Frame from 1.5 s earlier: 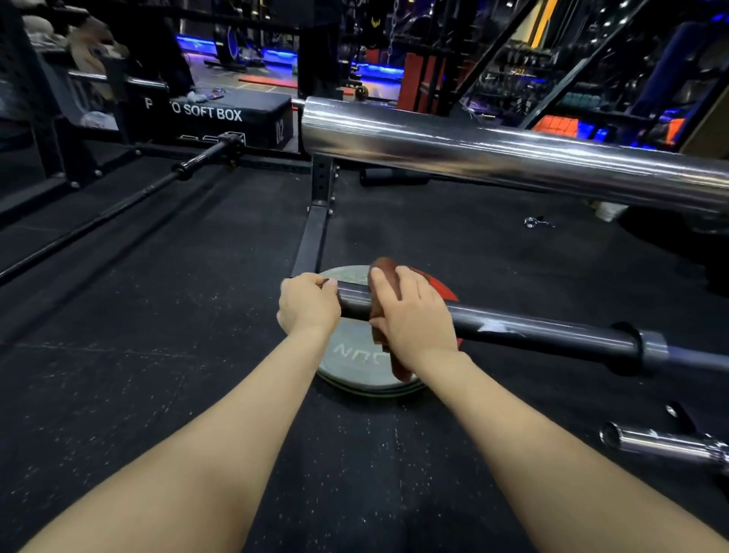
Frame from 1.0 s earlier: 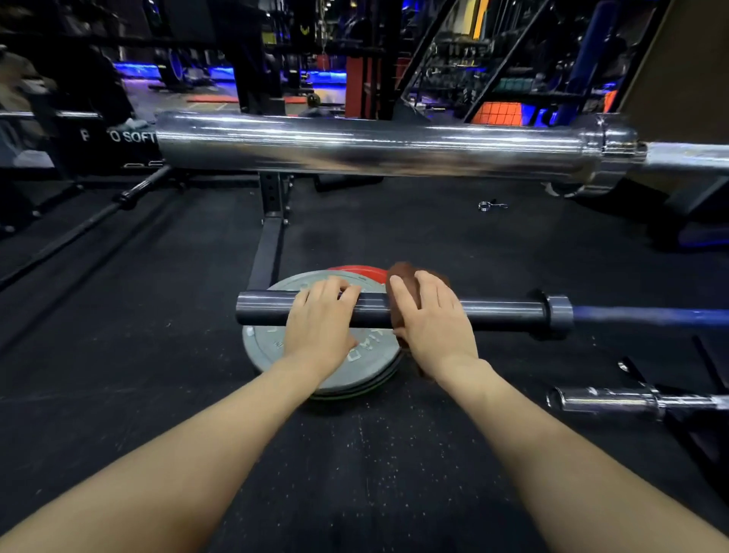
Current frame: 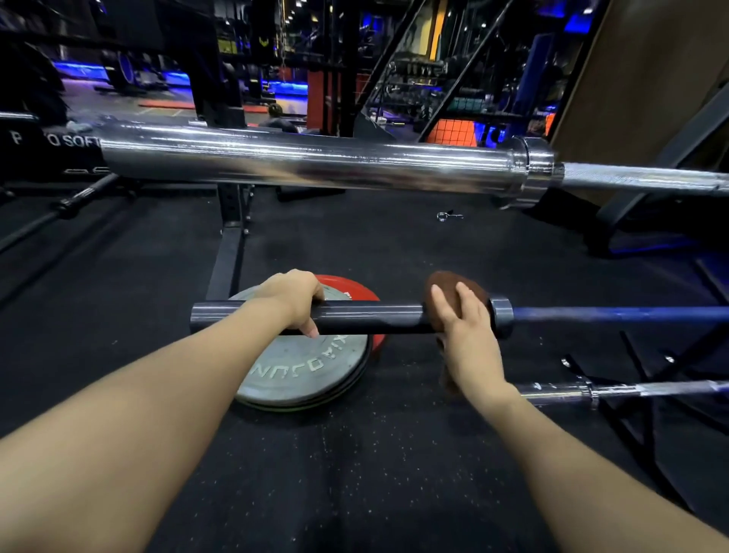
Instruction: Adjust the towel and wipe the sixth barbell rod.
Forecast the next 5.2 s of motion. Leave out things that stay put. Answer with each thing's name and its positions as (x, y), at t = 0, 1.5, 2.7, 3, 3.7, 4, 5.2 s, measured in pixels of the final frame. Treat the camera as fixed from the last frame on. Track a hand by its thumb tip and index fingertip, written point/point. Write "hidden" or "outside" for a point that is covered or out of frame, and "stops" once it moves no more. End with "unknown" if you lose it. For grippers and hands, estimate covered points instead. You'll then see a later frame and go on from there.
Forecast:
brown towel: (449, 306) (477, 314) (447, 304) (370, 298) (388, 303) (350, 296) (201, 310)
left hand: (314, 337)/(319, 294) (349, 331)/(360, 295) (351, 326)/(364, 297) (353, 328)/(361, 304) (308, 314)/(312, 289) (232, 308)/(230, 289) (190, 325)/(194, 308)
right hand: (453, 334)/(436, 279) (486, 305)/(503, 268) (452, 301)/(465, 274) (366, 298)/(374, 259) (393, 302)/(408, 259) (348, 307)/(360, 268) (217, 327)/(203, 275)

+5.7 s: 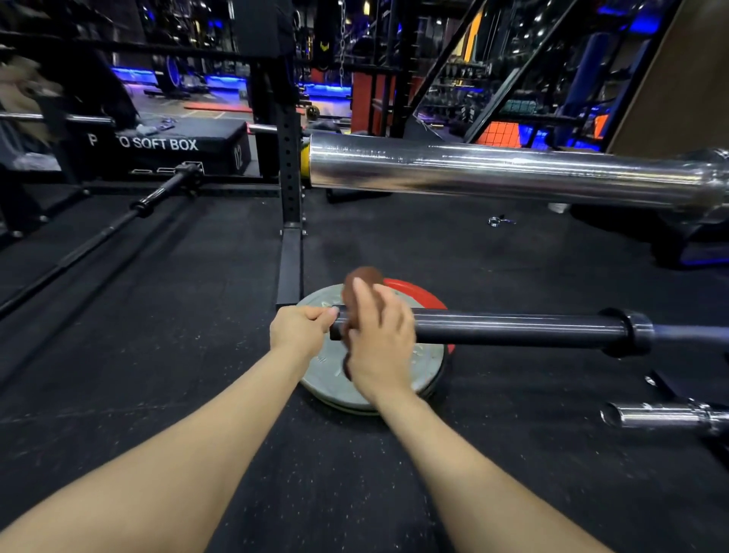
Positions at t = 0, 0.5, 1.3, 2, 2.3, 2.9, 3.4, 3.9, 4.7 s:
brown towel: (358, 306) (443, 317) (459, 319) (462, 319) (369, 313) (487, 322) (586, 328) (623, 391) (517, 359)
left hand: (332, 309)/(336, 314) (334, 332)/(333, 311) (338, 333)/(347, 310) (331, 302)/(335, 325) (336, 324)/(352, 321) (386, 298)/(380, 267) (515, 322)/(529, 292) (510, 328)/(521, 306) (431, 315)/(429, 295)
right hand: (355, 331)/(360, 276) (439, 333)/(460, 284) (455, 348)/(477, 295) (455, 354)/(481, 296) (355, 348)/(368, 291) (476, 356)/(507, 298) (589, 371)/(616, 322) (624, 391)/(652, 377) (516, 352)/(540, 313)

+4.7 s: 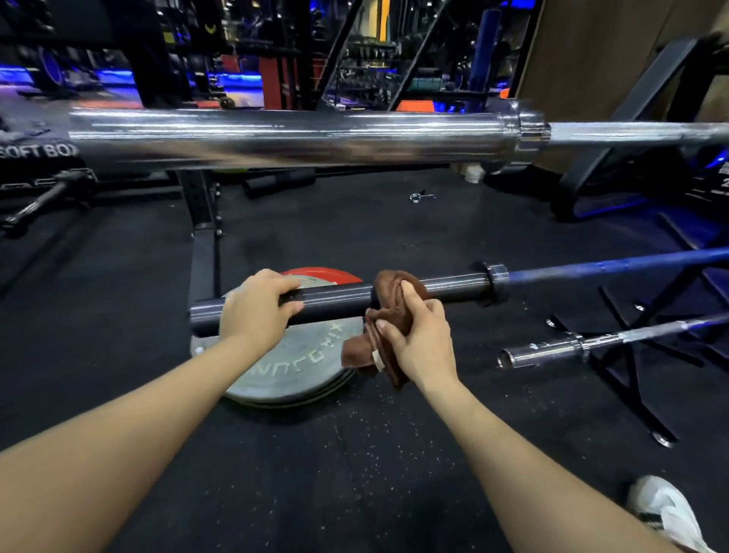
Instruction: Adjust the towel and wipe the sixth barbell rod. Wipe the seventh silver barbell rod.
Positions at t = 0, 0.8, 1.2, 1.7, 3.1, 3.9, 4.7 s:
brown towel: (385, 325) (192, 382) (305, 379) (451, 353) (567, 348) (556, 334) (559, 348)
left hand: (299, 296)/(298, 276) (166, 317)/(181, 317) (208, 333)/(194, 345) (353, 318)/(315, 307) (514, 341)/(498, 326) (519, 338)/(502, 331) (562, 351)/(550, 326)
right hand: (382, 318)/(403, 277) (192, 392)/(188, 334) (305, 377)/(304, 330) (450, 347)/(450, 300) (566, 343)/(561, 311) (554, 330)/(548, 306) (576, 352)/(559, 326)

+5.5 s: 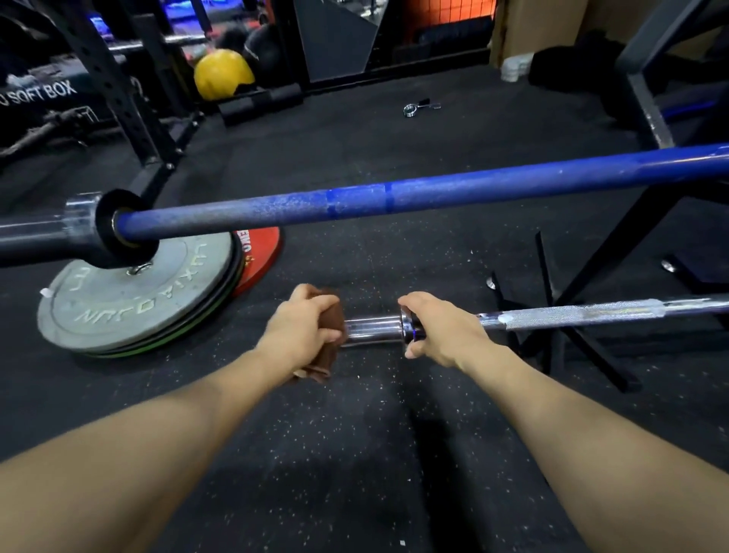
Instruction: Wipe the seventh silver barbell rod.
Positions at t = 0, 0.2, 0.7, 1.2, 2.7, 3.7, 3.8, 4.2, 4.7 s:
brown towel: (327, 331) (392, 328) (320, 333) (349, 329) (390, 324) (388, 321) (383, 321) (300, 334) (277, 328)
left hand: (339, 333)/(338, 295) (397, 319)/(399, 281) (324, 330)/(326, 297) (351, 339)/(356, 293) (390, 333)/(390, 289) (389, 332)/(390, 291) (378, 334)/(384, 295) (299, 343)/(302, 307) (280, 345)/(276, 299)

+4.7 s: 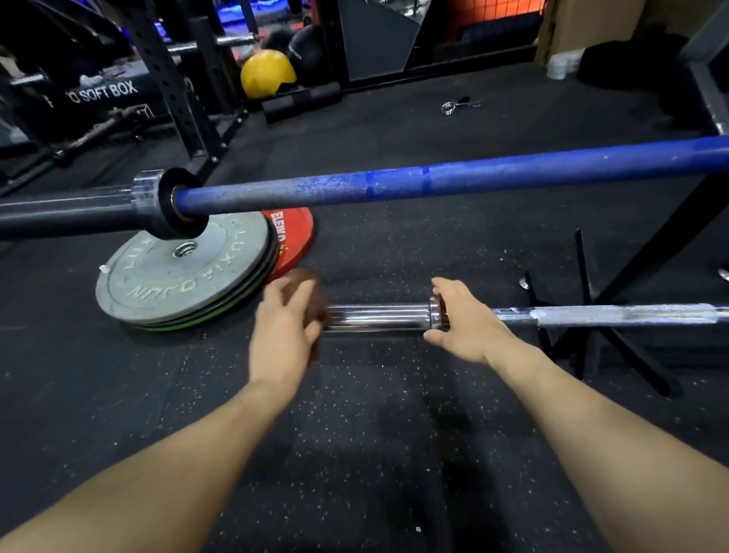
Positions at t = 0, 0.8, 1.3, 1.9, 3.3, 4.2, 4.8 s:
brown towel: (309, 308) (383, 312) (341, 308) (368, 311) (418, 326) (430, 319) (422, 361)
left hand: (311, 324)/(309, 281) (379, 324)/(385, 288) (343, 318)/(339, 276) (367, 327)/(365, 283) (418, 340)/(409, 285) (425, 332)/(428, 284) (415, 375)/(429, 329)
right hand: (422, 332)/(430, 280) (432, 338)/(425, 294) (448, 340)/(431, 314) (439, 340)/(435, 297) (489, 346)/(464, 294) (433, 337)/(434, 304) (436, 331)/(437, 298)

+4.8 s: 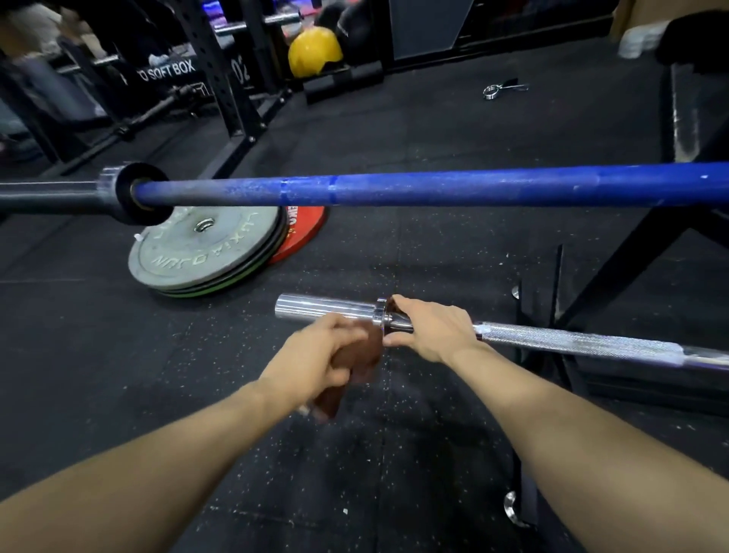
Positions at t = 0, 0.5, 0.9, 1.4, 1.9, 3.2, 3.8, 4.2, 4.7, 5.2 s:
brown towel: (355, 359) (343, 363) (372, 342) (426, 321) (472, 329) (477, 329) (491, 336) (512, 338) (495, 329) (524, 339)
left hand: (346, 371)/(370, 330) (337, 375)/(353, 327) (364, 356)/(378, 307) (418, 340)/(424, 289) (477, 339)/(471, 288) (488, 324)/(475, 295) (496, 302)/(479, 290) (521, 303)/(499, 294) (498, 299)/(481, 288) (536, 326)/(524, 303)
right hand: (378, 333)/(392, 300) (376, 331)/(388, 296) (396, 343)/(391, 290) (464, 339)/(466, 302) (499, 336)/(492, 316) (527, 337)/(522, 325) (531, 337)/(523, 327) (532, 336)/(527, 326) (532, 341)/(527, 322) (540, 341)/(532, 324)

